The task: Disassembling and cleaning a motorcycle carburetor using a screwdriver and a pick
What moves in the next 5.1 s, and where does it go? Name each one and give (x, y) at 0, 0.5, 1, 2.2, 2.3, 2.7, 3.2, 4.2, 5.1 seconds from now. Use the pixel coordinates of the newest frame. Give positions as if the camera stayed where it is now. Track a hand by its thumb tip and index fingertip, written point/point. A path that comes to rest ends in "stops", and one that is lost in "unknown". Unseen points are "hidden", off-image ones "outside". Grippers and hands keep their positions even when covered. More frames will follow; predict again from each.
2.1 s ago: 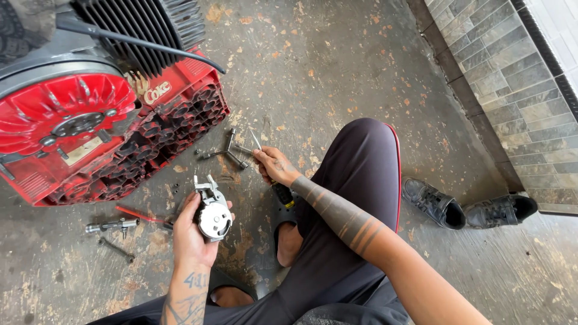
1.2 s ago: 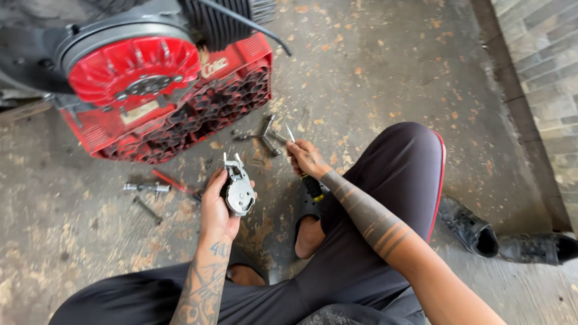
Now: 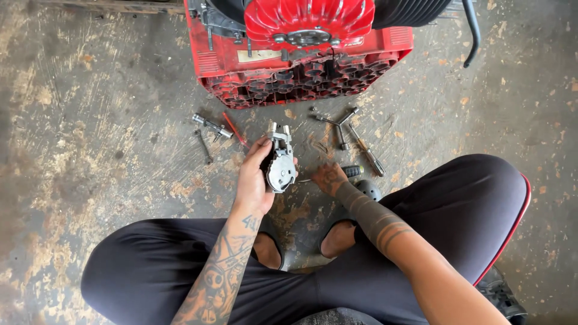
silver metal carburetor assembly: (281, 162) (236, 148) (285, 160) (292, 164) (293, 164) (293, 166) (289, 168) (317, 169) (349, 173)
screwdriver with black and yellow handle: (331, 175) (324, 184) (333, 187) stops
left hand: (267, 142)/(271, 138) (217, 130)/(220, 126) (272, 144)/(276, 135) (279, 164)/(284, 131) (281, 164)/(285, 132) (281, 165)/(286, 133) (285, 162)/(281, 139) (317, 162)/(314, 142) (338, 158)/(341, 145)
right hand: (314, 179)/(317, 175) (318, 177)/(313, 171) (303, 166)/(302, 151) (297, 197)/(307, 157) (299, 196)/(308, 158) (297, 201)/(308, 162) (295, 197)/(303, 158) (344, 158)/(338, 161) (376, 172)/(377, 171)

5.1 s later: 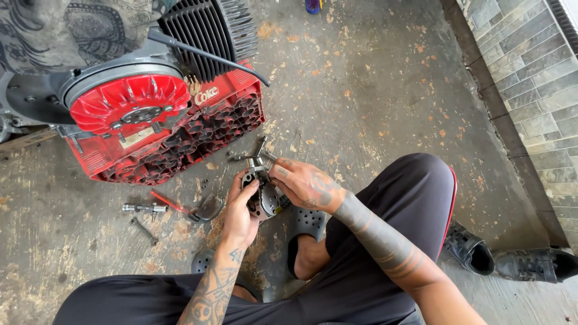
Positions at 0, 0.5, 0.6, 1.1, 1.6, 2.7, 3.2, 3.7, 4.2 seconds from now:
silver metal carburetor assembly: (263, 191) (265, 191) (267, 190) (294, 191) (321, 209) (317, 207) stops
left hand: (253, 183)/(253, 172) (258, 182)/(257, 171) (259, 182)/(259, 170) (279, 181)/(279, 166) (306, 196)/(314, 178) (299, 191)/(308, 176) (297, 190)/(308, 178) (299, 192)/(307, 181) (294, 193)/(302, 181)
right hand: (274, 181)/(277, 179) (276, 177)/(275, 176) (278, 176)/(277, 175) (311, 179)/(311, 177) (340, 203)/(344, 197) (338, 203)/(340, 196) (339, 203)/(337, 198) (332, 201)/(345, 202) (334, 203)/(340, 202)

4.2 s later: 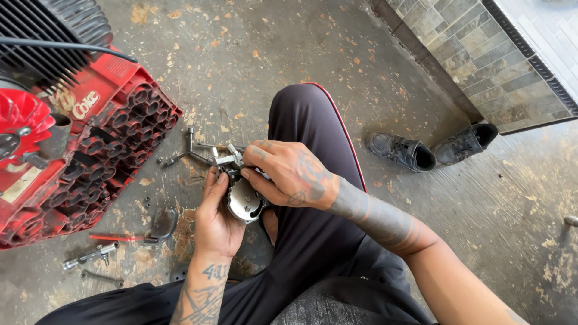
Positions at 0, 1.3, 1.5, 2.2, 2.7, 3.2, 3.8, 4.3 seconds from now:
silver metal carburetor assembly: (239, 188) (237, 185) (237, 185) (237, 188) (238, 190) (198, 197) (189, 198) (190, 196)
left hand: (219, 180)/(223, 165) (220, 177)/(224, 164) (219, 178)/(224, 165) (222, 181)/(225, 167) (221, 182)/(224, 169) (177, 191)/(179, 172) (170, 194)/(171, 179) (173, 192)/(173, 178)
right hand: (242, 171)/(250, 168) (241, 166)/(245, 165) (238, 166)/(243, 165) (236, 166)/(239, 164) (241, 161)/(240, 158) (217, 123)/(212, 124) (207, 150)/(205, 152) (207, 150)/(204, 152)

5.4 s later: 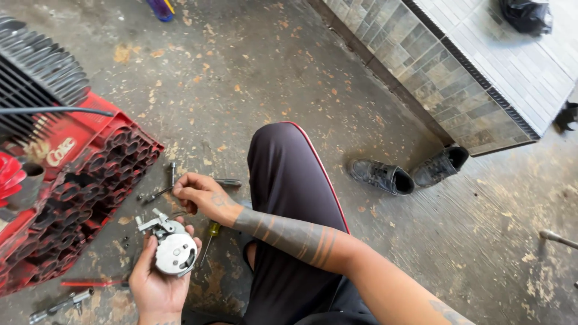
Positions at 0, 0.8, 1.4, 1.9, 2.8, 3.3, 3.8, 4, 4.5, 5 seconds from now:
silver metal carburetor assembly: (172, 246) (169, 247) (168, 248) (163, 250) (164, 250) (166, 252) (172, 252) (171, 251) (156, 262) (143, 284)
left hand: (152, 241)/(162, 221) (149, 239)/(161, 219) (148, 241)/(161, 221) (143, 237)/(169, 219) (146, 239)/(162, 221) (148, 245)/(168, 224) (155, 249)/(158, 226) (153, 248)/(156, 227) (137, 264)/(137, 250) (127, 284)/(120, 277)
right hand: (179, 192)/(177, 194) (176, 193)/(174, 195) (174, 193)/(172, 196) (169, 195)/(167, 199) (168, 196)/(167, 198) (167, 198)/(165, 199) (171, 200)/(169, 200) (170, 202)/(169, 201) (161, 226)/(160, 222) (160, 238)/(159, 235)

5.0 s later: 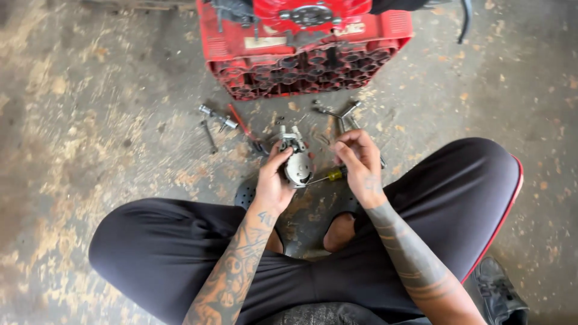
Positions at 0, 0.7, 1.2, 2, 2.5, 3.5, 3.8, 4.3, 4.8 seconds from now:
silver metal carburetor assembly: (295, 160) (300, 162) (304, 163) (305, 160) (305, 159) (325, 167) (338, 165) (312, 167) (300, 170)
left hand: (290, 150)/(289, 140) (292, 152)/(293, 141) (296, 154)/(296, 143) (302, 152)/(299, 141) (305, 154)/(301, 140) (331, 163)/(327, 147) (340, 161)/(338, 146) (314, 160)/(314, 148) (313, 161)/(306, 151)
right hand: (339, 145)/(339, 143) (342, 144)/(341, 143) (337, 147)/(336, 145) (308, 175)/(324, 151) (303, 188)/(320, 162) (334, 165)/(338, 163) (347, 162)/(349, 162) (314, 165)/(323, 165) (305, 170)/(315, 171)

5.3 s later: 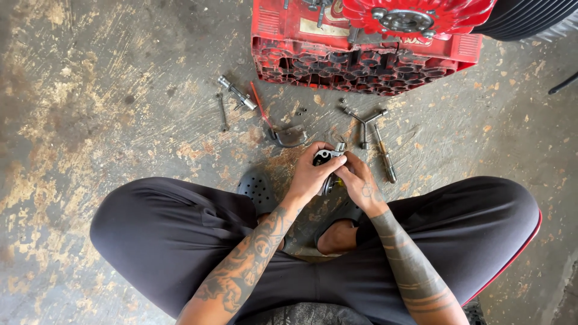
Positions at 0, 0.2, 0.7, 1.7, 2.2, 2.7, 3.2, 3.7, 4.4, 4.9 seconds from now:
silver metal carburetor assembly: (327, 167) (329, 168) (325, 169) (328, 166) (326, 163) (328, 167) (329, 166) (311, 158) (305, 156) (298, 155)
left hand: (347, 160)/(336, 150) (347, 160)/(338, 152) (336, 153)/(336, 149) (332, 150)/(333, 142) (334, 151)/(328, 139) (328, 157)/(329, 141) (338, 162)/(336, 144) (306, 144)/(305, 135) (294, 141)/(293, 136) (288, 142)/(289, 137)
right hand: (333, 165)/(339, 173) (334, 165)/(337, 171) (335, 169)/(338, 170) (346, 166)/(339, 160) (332, 168)/(348, 157) (337, 167)/(342, 162) (342, 168)/(348, 165) (378, 152)/(373, 151) (333, 155)/(332, 157) (337, 146)/(337, 146)

